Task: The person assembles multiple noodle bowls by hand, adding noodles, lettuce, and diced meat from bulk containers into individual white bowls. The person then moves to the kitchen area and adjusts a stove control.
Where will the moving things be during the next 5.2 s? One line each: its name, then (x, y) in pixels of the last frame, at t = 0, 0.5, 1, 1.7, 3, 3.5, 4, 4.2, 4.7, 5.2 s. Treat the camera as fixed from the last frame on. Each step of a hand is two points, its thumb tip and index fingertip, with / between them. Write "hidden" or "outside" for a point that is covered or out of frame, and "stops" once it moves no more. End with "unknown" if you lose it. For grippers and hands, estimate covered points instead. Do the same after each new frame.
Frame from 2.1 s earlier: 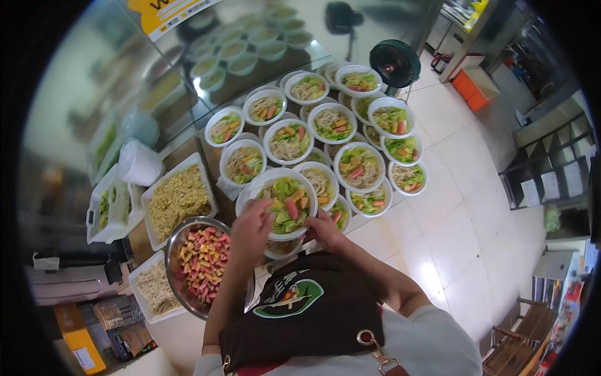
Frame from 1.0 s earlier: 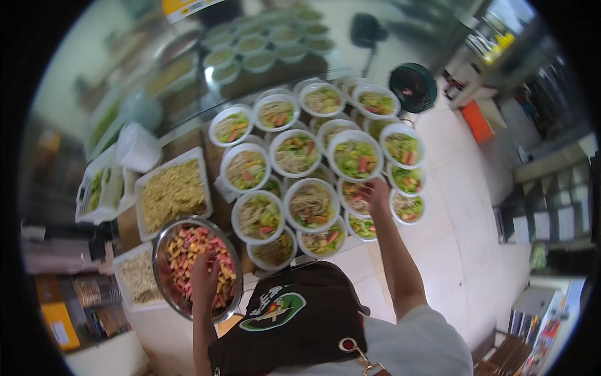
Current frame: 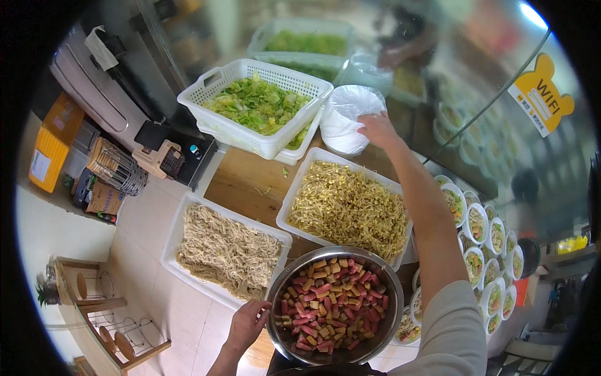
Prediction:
white plastic bowl: hidden hidden hidden hidden (381, 128) (381, 128) (381, 128) (381, 128) (384, 127) (437, 153)
clear plastic bowl sleeve: (351, 117) (381, 125) (377, 129) (380, 130) (381, 127) (388, 125) (367, 159) (366, 161) (374, 158) (374, 158)
left hand: (268, 314)/(268, 306) (384, 135)/(384, 125) (385, 130)/(380, 131) (386, 118)/(385, 116) (369, 107)/(372, 104) (380, 117)/(382, 102) (365, 120)/(366, 123) (352, 129)/(352, 131) (312, 212)/(312, 202) (313, 221)/(309, 208)
right hand: (360, 132)/(359, 122) (397, 131)/(395, 124) (388, 140)/(391, 140) (383, 136)/(385, 135) (408, 129)/(405, 126) (411, 128)/(414, 120) (398, 135)/(395, 134) (405, 143)/(403, 142) (412, 126)/(410, 115) (462, 163)/(456, 152)

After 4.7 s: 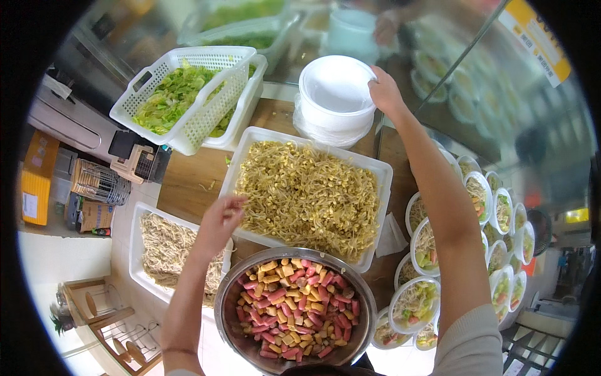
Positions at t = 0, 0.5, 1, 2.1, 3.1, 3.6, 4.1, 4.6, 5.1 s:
white plastic bowl: (338, 86) (403, 109) (377, 264) (313, 283) (339, 274) (346, 269) (350, 279) (304, 277) (270, 290)
handful of bean sprouts: hidden hidden (260, 179) (328, 308) (342, 291) (343, 279) (346, 289) (301, 288) hidden
handful of pale noodles: hidden hidden hidden hidden hidden hidden (153, 234) (125, 253) (264, 296)
left hand: (243, 211)/(244, 198) (249, 221)/(245, 205) (270, 192)/(266, 173) (319, 301)/(324, 293) (339, 286)/(344, 276) (276, 208)/(275, 192) (158, 237)/(148, 229) (122, 255)/(119, 244) (229, 313)/(228, 288)
right hand: (372, 80)/(370, 66) (444, 120)/(433, 104) (413, 271)/(405, 254) (361, 283)/(347, 266) (388, 274)/(373, 259) (388, 270)/(377, 255) (389, 277)/(381, 262) (340, 272)/(330, 258) (303, 283)/(289, 267)

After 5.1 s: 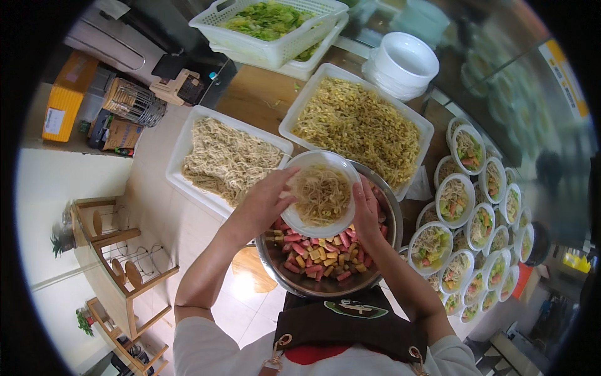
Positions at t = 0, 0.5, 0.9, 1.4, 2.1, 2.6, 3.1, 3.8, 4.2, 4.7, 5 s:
white plastic bowl: (320, 194) (386, 198) (399, 199) (389, 196) (378, 194) (343, 139) (365, 183) (348, 178) (324, 158) (328, 163) (327, 152)
handful of pale noodles: (320, 192) (383, 200) (396, 199) (384, 195) (374, 191) (343, 141) hidden hidden hidden hidden hidden
handful of chopped lettuce: hidden hidden hidden hidden (284, 34) (278, 0) (380, 199) (352, 185) (328, 162) (330, 170) (330, 159)
left hand: (291, 195)/(298, 172) (221, 182)/(217, 173) (248, 168)/(248, 161) (282, 24)/(285, 12) (282, 42)/(290, 29) (283, 12)/outside (360, 202)/(384, 177) (346, 170)/(360, 169) (321, 102)/(335, 101) (272, 0)/(275, 1) (276, 36)/(285, 32)
right hand: (359, 184)/(348, 172) (424, 200)/(415, 189) (437, 206)/(428, 196) (426, 210)/(417, 196) (414, 211)/(405, 198) (387, 151)/(379, 138) (407, 189)/(394, 172) (396, 186)/(383, 167) (373, 167)/(360, 152) (373, 176)/(364, 161) (372, 163)/(365, 155)

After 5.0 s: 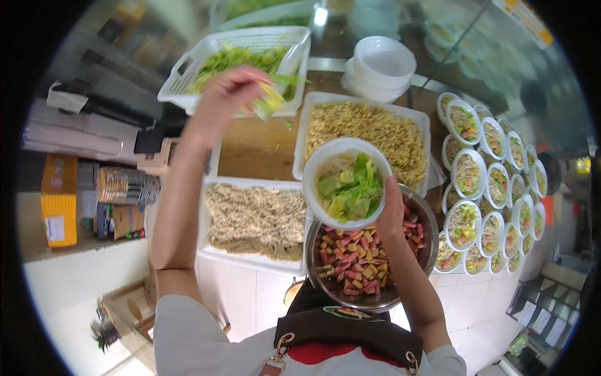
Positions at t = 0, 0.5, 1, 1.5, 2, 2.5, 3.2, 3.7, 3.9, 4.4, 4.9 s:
white plastic bowl: (347, 183) (333, 201) (325, 208) (342, 227) (411, 251) (441, 261) (454, 277) (446, 279) (447, 282) (449, 279) (459, 273)
handful of chopped lettuce: (352, 188) (336, 205) (330, 211) (354, 228) (421, 255) (448, 268) (459, 284) (451, 287) (451, 290) (453, 287) (468, 273)
pinch of pale noodles: hidden (224, 197) (209, 198) (330, 220) (405, 247) (435, 255) (448, 269) (441, 272) (442, 275) (446, 270) (458, 262)
handful of diced meat: hidden hidden hidden hidden hidden hidden hidden (364, 229) (360, 227) (404, 242) (470, 292)
left hand: (262, 94)/(270, 87) (234, 199)/(234, 191) (205, 203)/(206, 195) (316, 238)/(327, 223) (411, 253)/(418, 241) (414, 261)/(418, 257) (361, 247)/(365, 240) (370, 241)/(367, 236) (367, 240)/(365, 234) (404, 251)/(403, 241) (465, 296)/(473, 289)
right hand: (392, 179)/(380, 171) (372, 192)/(362, 184) (364, 198)/(354, 188) (381, 216)/(367, 201) (445, 247)/(433, 232) (470, 263)/(463, 250) (474, 282)/(471, 272) (467, 285)/(464, 275) (468, 287)/(465, 277) (469, 284)/(466, 273) (475, 280)/(471, 269)

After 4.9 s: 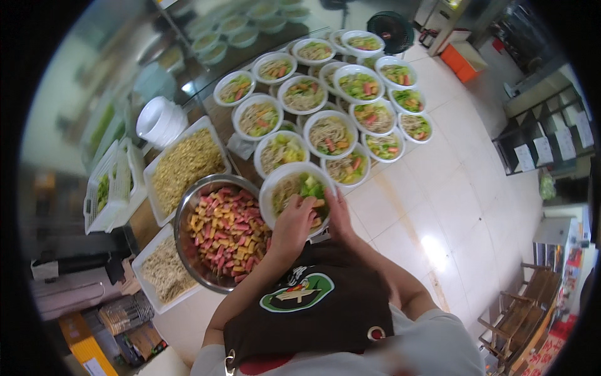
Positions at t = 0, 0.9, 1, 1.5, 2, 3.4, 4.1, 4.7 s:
white plastic bowl: (298, 199) (345, 61) (333, 51) (325, 61) (323, 56) stops
white plastic bowl: hidden hidden hidden (152, 121) (152, 121) (252, 184) (207, 197) (241, 199)
handful of chopped lettuce: (311, 191) (352, 66) (338, 55) (328, 63) hidden hidden hidden hidden
pinch of pale noodles: (285, 191) (335, 57) (324, 49) hidden hidden hidden hidden hidden
handful of diced meat: (316, 207) (354, 71) (342, 59) (332, 65) hidden hidden hidden hidden
handful of bean sprouts: hidden hidden hidden hidden hidden (167, 174) (173, 186) (235, 192)
left hand: (311, 215)/(312, 202) (237, 252)/(234, 242) (231, 271)/(227, 262) (234, 331)/(232, 327) (222, 307)/(219, 303) (171, 174)/(165, 166) (173, 198)/(173, 179) (185, 233)/(183, 230)
right hand: (328, 190)/(321, 184) (370, 60)/(364, 61) (355, 49)/(352, 52) (340, 59)/(341, 62) (276, 65)/(276, 61) (255, 171)/(254, 167) (212, 174)/(210, 171) (248, 177)/(243, 175)

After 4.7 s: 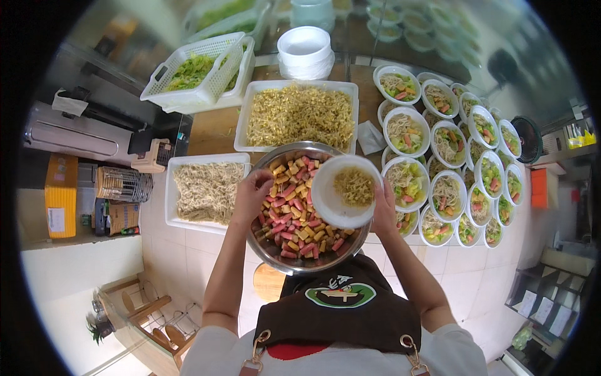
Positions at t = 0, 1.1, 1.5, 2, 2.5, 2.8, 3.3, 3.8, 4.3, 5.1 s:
white plastic bowl: (347, 191) (358, 208) (328, 201) (291, 202) (281, 200) (277, 200) (293, 179) (301, 185) (287, 169) (286, 163)
handful of bean sprouts: (354, 186) (350, 209) (320, 204) (283, 204) hidden hidden hidden hidden hidden hidden
handful of pale noodles: hidden (206, 189) (212, 200) (180, 189) (277, 201) (279, 200) (284, 176) (290, 180) (277, 164) hidden
handful of chopped lettuce: hidden hidden hidden hidden hidden hidden hidden (188, 90) (180, 73) (284, 157)
left hand: (273, 184)/(272, 179) (218, 186)/(200, 182) (218, 205)/(216, 197) (179, 199)/(179, 182) (254, 202)/(255, 190) (275, 212)/(276, 200) (170, 79)/(171, 75) (187, 100)/(186, 85) (183, 77)/(186, 70) (277, 166)/(282, 136)
right hand: (378, 185)/(371, 177) (386, 201)/(385, 194) (351, 188)/(355, 180) (313, 185)/(308, 179) (304, 181)/(297, 175) (299, 182)/(295, 176) (315, 164)/(313, 157) (321, 174)/(321, 165) (307, 157)/(310, 151) (316, 152)/(311, 147)

